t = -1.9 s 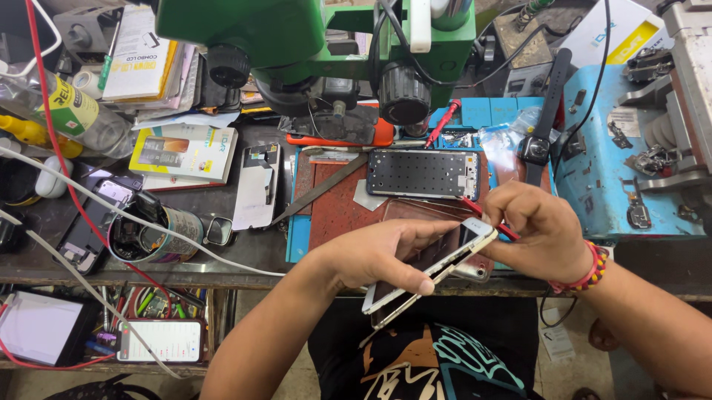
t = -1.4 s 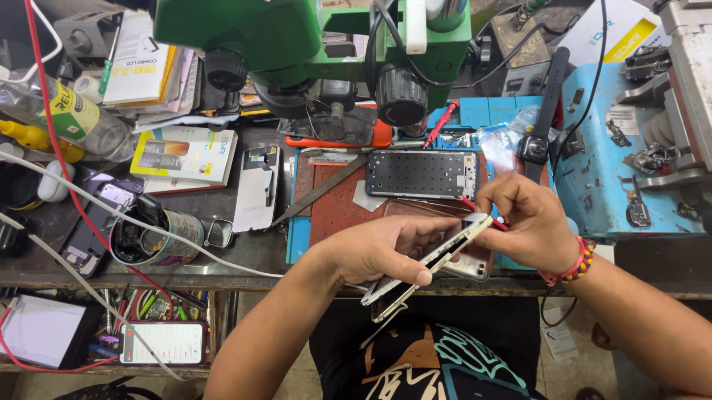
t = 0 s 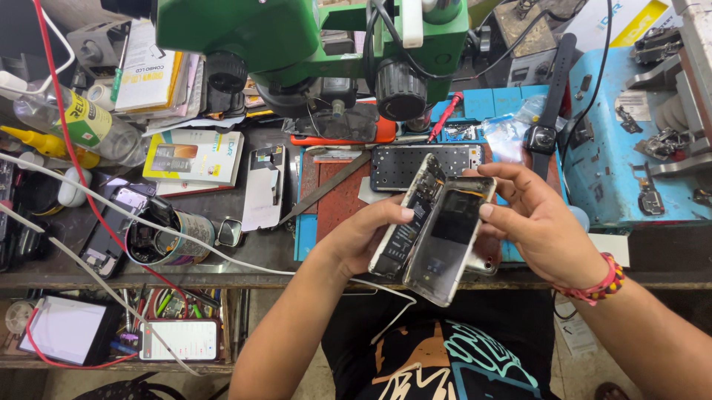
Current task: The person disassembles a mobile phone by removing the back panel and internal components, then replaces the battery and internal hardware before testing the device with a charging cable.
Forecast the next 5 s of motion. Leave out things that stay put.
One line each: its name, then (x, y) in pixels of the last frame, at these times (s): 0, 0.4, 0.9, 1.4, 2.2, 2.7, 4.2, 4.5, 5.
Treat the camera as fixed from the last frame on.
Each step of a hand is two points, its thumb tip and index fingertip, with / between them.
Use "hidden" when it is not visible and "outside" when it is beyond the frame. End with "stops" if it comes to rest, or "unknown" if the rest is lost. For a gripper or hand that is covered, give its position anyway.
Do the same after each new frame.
white smartphone body with battery: (407, 219) (403, 228) (408, 236) (408, 241) (413, 245) (415, 248) (420, 251) stops
phone back panel with orange flex cable: (448, 241) (448, 251) (454, 269) (457, 277) (458, 285) (457, 280) (457, 293) stops
left hand: (407, 214)/(440, 202) (403, 226)/(432, 216) (404, 235)/(434, 230) (408, 240)/(439, 236) (411, 245)/(446, 238) (414, 249)/(442, 248) (418, 256)/(450, 250) (420, 254)/(450, 249) (425, 258)/(454, 252)
right hand: (485, 211)/(478, 176) (486, 220)/(476, 183) (492, 237)/(469, 196) (490, 249)/(462, 206) (487, 255)/(460, 212) (485, 247)/(464, 212) (500, 292)/(508, 255) (484, 298)/(499, 252) (477, 278)/(495, 250)

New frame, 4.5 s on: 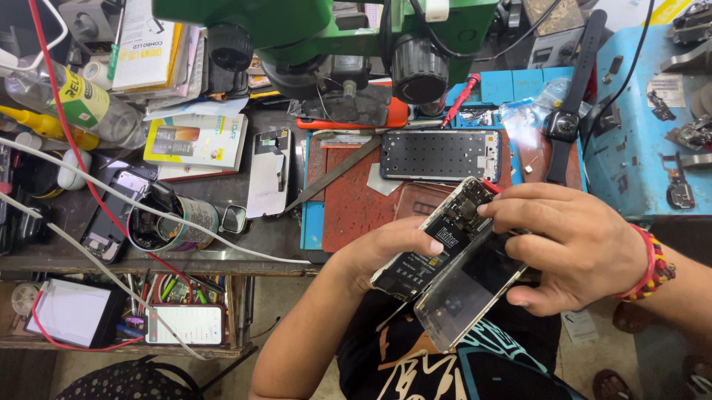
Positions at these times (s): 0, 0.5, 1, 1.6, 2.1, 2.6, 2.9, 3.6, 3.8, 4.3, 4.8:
white smartphone body with battery: (433, 241) (436, 242) (441, 240) (446, 237) (453, 235) (452, 235) (451, 234) stops
phone back panel with orange flex cable: (469, 289) (469, 289) (482, 283) (487, 279) (489, 273) (487, 273) (482, 273) (472, 266) (473, 266) (470, 265) (473, 271)
left hand: (432, 246)/(463, 240) (437, 250)/(467, 244) (444, 250)/(476, 234) (456, 250)/(483, 227) (457, 246)/(482, 231) (457, 247)/(485, 228) (454, 245)/(482, 226) (452, 235)/(473, 227) (453, 236)/(473, 225) (454, 236)/(472, 227) (460, 242)/(480, 227)
right hand: (503, 296)/(520, 247) (494, 274)/(515, 244) (503, 252)/(542, 247) (511, 248)/(534, 220) (504, 202)/(513, 184) (498, 198)/(505, 178) (510, 204)/(504, 176) (501, 207)/(505, 181) (501, 207)/(503, 178) (494, 210)/(505, 180) (487, 203)/(503, 168)

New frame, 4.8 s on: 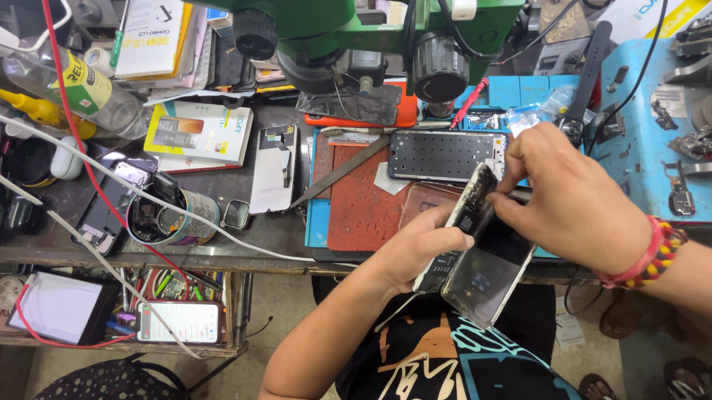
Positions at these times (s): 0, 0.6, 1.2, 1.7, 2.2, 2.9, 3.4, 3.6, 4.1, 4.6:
white smartphone body with battery: (458, 227) (430, 220) (417, 225) (412, 224) (398, 218) (432, 251) (445, 272) (449, 274) (449, 282) (455, 281)
phone back panel with orange flex cable: (489, 266) (510, 233) (551, 166) (528, 155) (519, 165) (485, 194) stops
left hand: (469, 239)/(487, 225) (429, 224)/(478, 204) (409, 234)/(454, 191) (400, 224)/(451, 190) (388, 216)/(433, 182) (432, 272)/(472, 214) (446, 298)/(472, 253) (455, 309)/(472, 266) (446, 315)/(485, 244) (455, 328)/(460, 235)
right hand: (498, 201)/(515, 167) (540, 183)/(547, 160) (605, 123)/(621, 97) (571, 122)/(585, 98) (563, 135)/(573, 110) (500, 220)/(500, 197) (456, 268)/(458, 251) (464, 274)/(470, 262) (470, 288)/(473, 269) (464, 296)/(466, 279)

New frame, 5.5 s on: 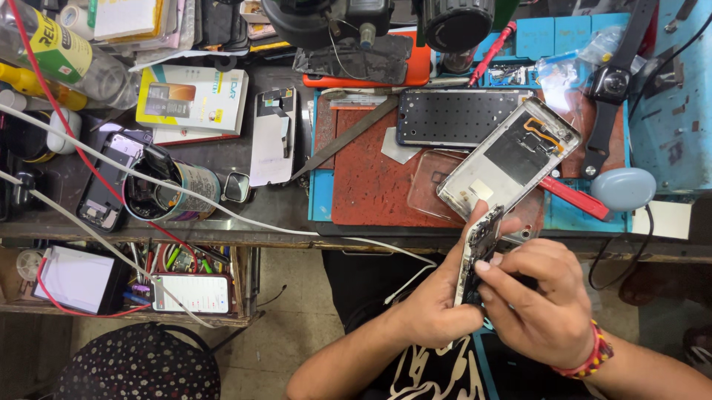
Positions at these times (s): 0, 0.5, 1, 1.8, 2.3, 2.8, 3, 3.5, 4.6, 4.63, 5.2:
white smartphone body with battery: (476, 261) (476, 262) (477, 265) (477, 270) (476, 276) (485, 297) (482, 302) (484, 320) (487, 301) (488, 301) (494, 305)
left hand: (472, 311)/(480, 209) (476, 313)/(476, 212) (482, 317)/(479, 213) (490, 321)/(478, 216) (483, 327)/(481, 225) (488, 314)/(499, 265) (468, 310)/(480, 281) (460, 305)/(475, 297) (478, 325)/(487, 287) (478, 325)/(488, 289) (475, 321)/(491, 294)
right hand: (481, 283)/(483, 267) (481, 284)/(482, 266) (485, 284)/(480, 265) (491, 275)/(480, 260) (480, 284)/(480, 272) (517, 268)/(513, 231) (519, 286)/(519, 249) (514, 318)/(519, 281) (491, 312)/(495, 294) (492, 312)/(495, 295) (495, 313)/(502, 301)

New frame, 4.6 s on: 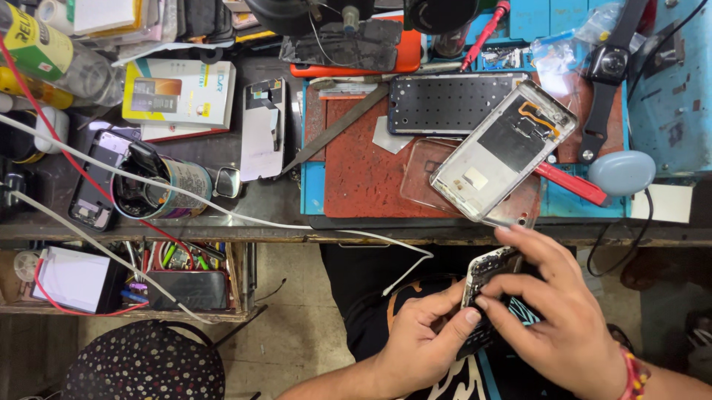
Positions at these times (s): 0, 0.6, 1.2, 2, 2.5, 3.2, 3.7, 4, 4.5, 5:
white smartphone body with battery: (485, 291) (491, 295) (489, 305) (502, 336) (504, 352) (465, 287) (468, 293) (470, 296) (465, 289) (440, 276)
left hand: (475, 316)/(486, 278) (472, 311)/(488, 283) (467, 302)/(484, 287) (474, 347)/(480, 312) (471, 345)/(478, 328) (452, 290)/(462, 268) (459, 299)/(466, 281) (459, 307)/(462, 289) (453, 297)/(460, 274) (417, 274)/(425, 260)
right hand: (489, 302)/(492, 285) (493, 302)/(499, 291) (520, 311)/(549, 268) (518, 355)/(562, 336) (560, 378)/(563, 359) (494, 282)/(507, 248) (496, 298)/(513, 268) (495, 306)/(512, 277) (491, 289)/(511, 256) (468, 304)/(459, 283)

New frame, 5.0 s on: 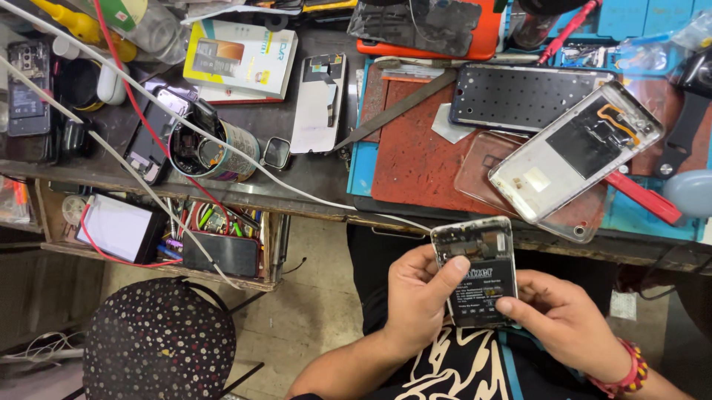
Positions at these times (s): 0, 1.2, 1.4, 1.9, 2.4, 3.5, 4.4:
white smartphone body with battery: (478, 272) (369, 255) (361, 250) (360, 236) (368, 239) (374, 234) (394, 209)
white charging cable: (250, 162) (243, 158) (245, 161) (244, 185) (237, 175) (240, 167) (212, 142)
left hand: (458, 266)/(469, 253) (324, 259)/(358, 205) (308, 245)/(352, 205) (313, 224)/(350, 205) (332, 222)/(353, 200) (362, 221)/(357, 211) (392, 226)/(391, 209)
right hand: (502, 305)/(494, 283) (417, 300)/(414, 289) (430, 282)/(425, 279) (456, 300)/(462, 280) (460, 299)/(453, 285) (455, 289)/(457, 274) (449, 268)/(436, 236)

